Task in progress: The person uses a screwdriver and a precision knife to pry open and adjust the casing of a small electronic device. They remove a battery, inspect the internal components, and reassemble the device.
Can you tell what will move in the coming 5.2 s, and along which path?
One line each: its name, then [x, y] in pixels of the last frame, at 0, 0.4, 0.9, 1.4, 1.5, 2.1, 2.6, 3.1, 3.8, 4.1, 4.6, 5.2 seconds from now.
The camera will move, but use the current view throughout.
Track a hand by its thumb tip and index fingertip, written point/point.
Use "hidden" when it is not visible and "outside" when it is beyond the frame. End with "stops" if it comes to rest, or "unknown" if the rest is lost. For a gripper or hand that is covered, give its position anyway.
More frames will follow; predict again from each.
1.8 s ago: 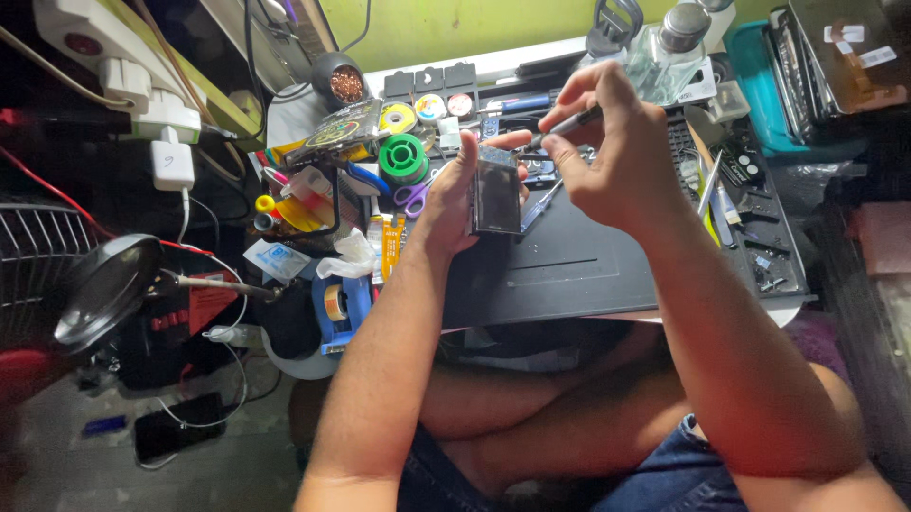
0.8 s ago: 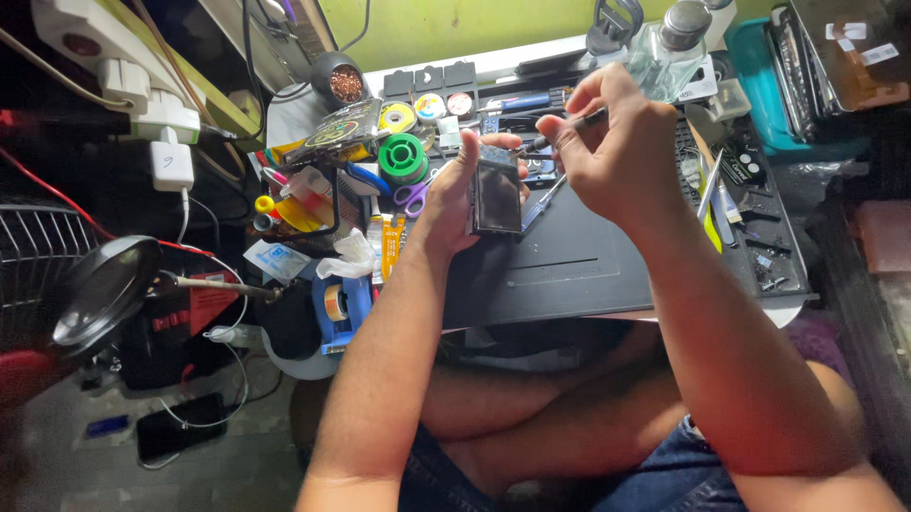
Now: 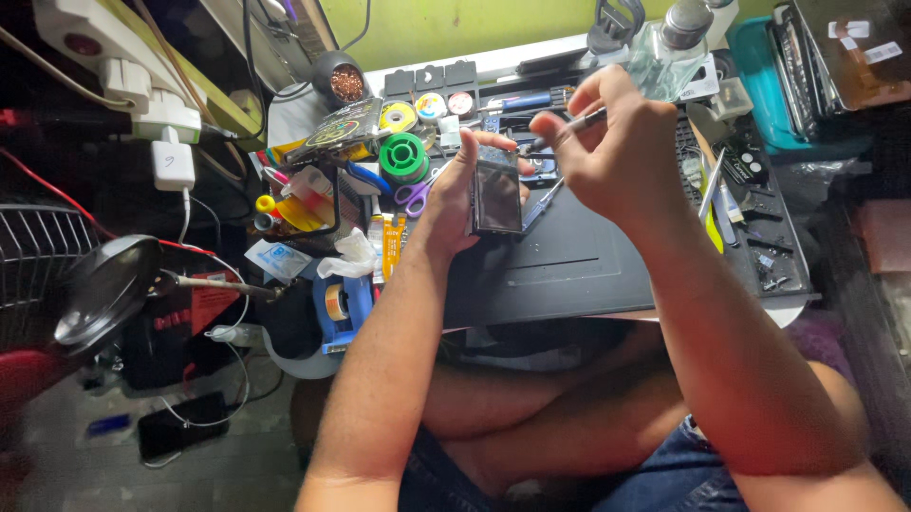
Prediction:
left hand: [468, 135]/[510, 147] [466, 134]/[511, 151] [469, 138]/[511, 147] [475, 133]/[521, 151] [478, 137]/[521, 150] [484, 141]/[529, 155] [481, 140]/[526, 153] [488, 143]/[531, 160] stops
right hand: [537, 118]/[574, 115] [541, 120]/[569, 122] [541, 133]/[569, 109] [550, 134]/[573, 112] [541, 131]/[580, 111] [553, 144]/[568, 120] [549, 139]/[564, 109] [550, 124]/[575, 113] [545, 133]/[570, 125] [542, 134]/[572, 134] [549, 152]/[558, 121] [553, 141]/[559, 123]

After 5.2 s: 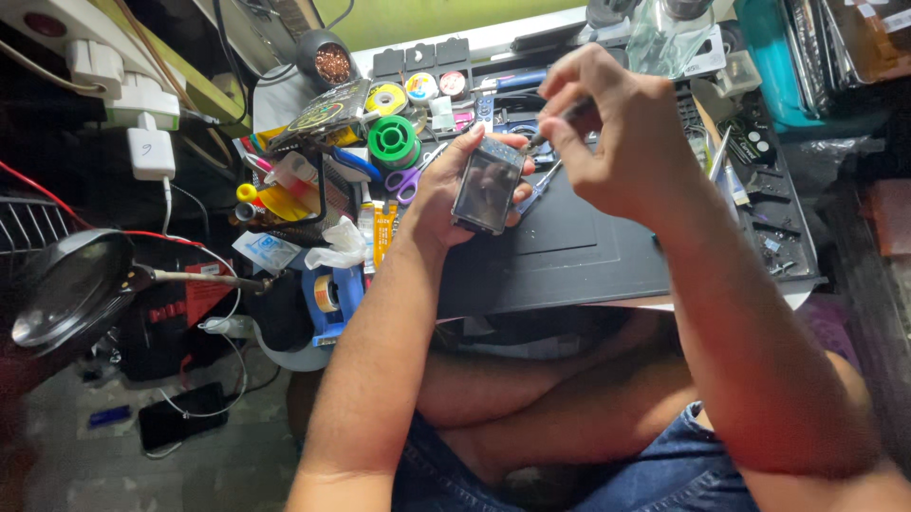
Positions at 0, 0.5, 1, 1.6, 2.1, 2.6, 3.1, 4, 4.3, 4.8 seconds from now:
small opened camera with LCD screen: [487, 185] [489, 184] [490, 166] [482, 188] [501, 219] [502, 226] [507, 230] [508, 241] [510, 242] [516, 243]
black and grey precision screwdriver: [569, 115] [575, 111] [616, 186] [588, 204] stops
left hand: [480, 125]/[525, 143] [485, 126]/[528, 145] [465, 106]/[517, 109] [432, 178]/[454, 128] [529, 267]/[479, 171] [523, 271]/[481, 180] [522, 278]/[485, 185] [519, 289]/[485, 211] [517, 284]/[482, 214] [516, 289]/[481, 220]
right hand: [546, 121]/[552, 101] [538, 121]/[562, 100] [591, 200]/[606, 151] [511, 195]/[530, 123] [510, 261]/[501, 195] [518, 270]/[509, 208] [519, 275]/[512, 210] stops

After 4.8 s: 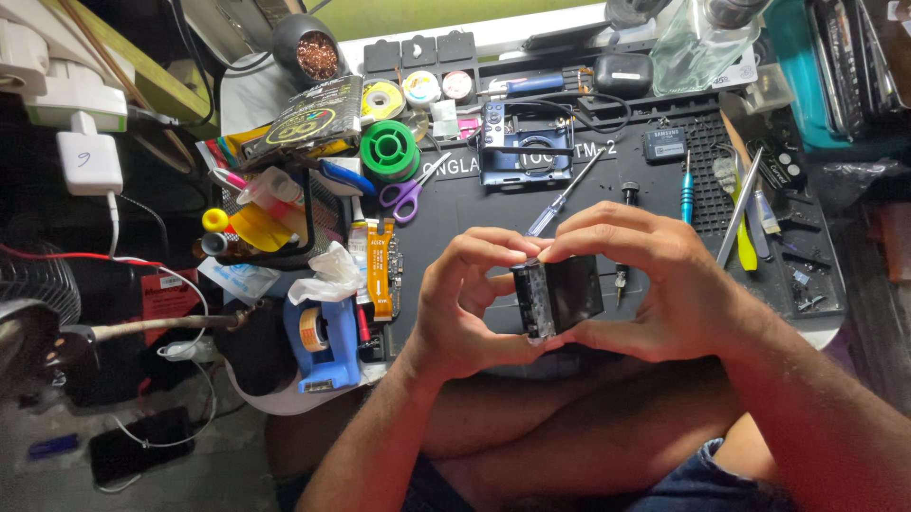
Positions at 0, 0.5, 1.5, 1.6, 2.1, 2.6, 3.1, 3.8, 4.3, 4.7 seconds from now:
small opened camera with LCD screen: [557, 296] [551, 297] [564, 311] [564, 311] [562, 301] [560, 296] [562, 290] [568, 291] [563, 293] [559, 275]
left hand: [556, 350]/[518, 269] [544, 356]/[513, 259] [547, 360]/[511, 277] [548, 362]/[511, 278] [548, 360]/[516, 261] [533, 351]/[504, 257] [539, 345]/[500, 253] [546, 347]/[505, 259] [540, 350]/[503, 257] [527, 308]/[497, 244]
right hand: [558, 334]/[547, 259] [559, 341]/[544, 260] [559, 347]/[553, 268] [564, 350]/[551, 272] [560, 356]/[546, 268] [549, 352]/[545, 273] [550, 343]/[545, 265] [551, 341]/[549, 268] [556, 342]/[544, 264] [593, 336]/[557, 235]

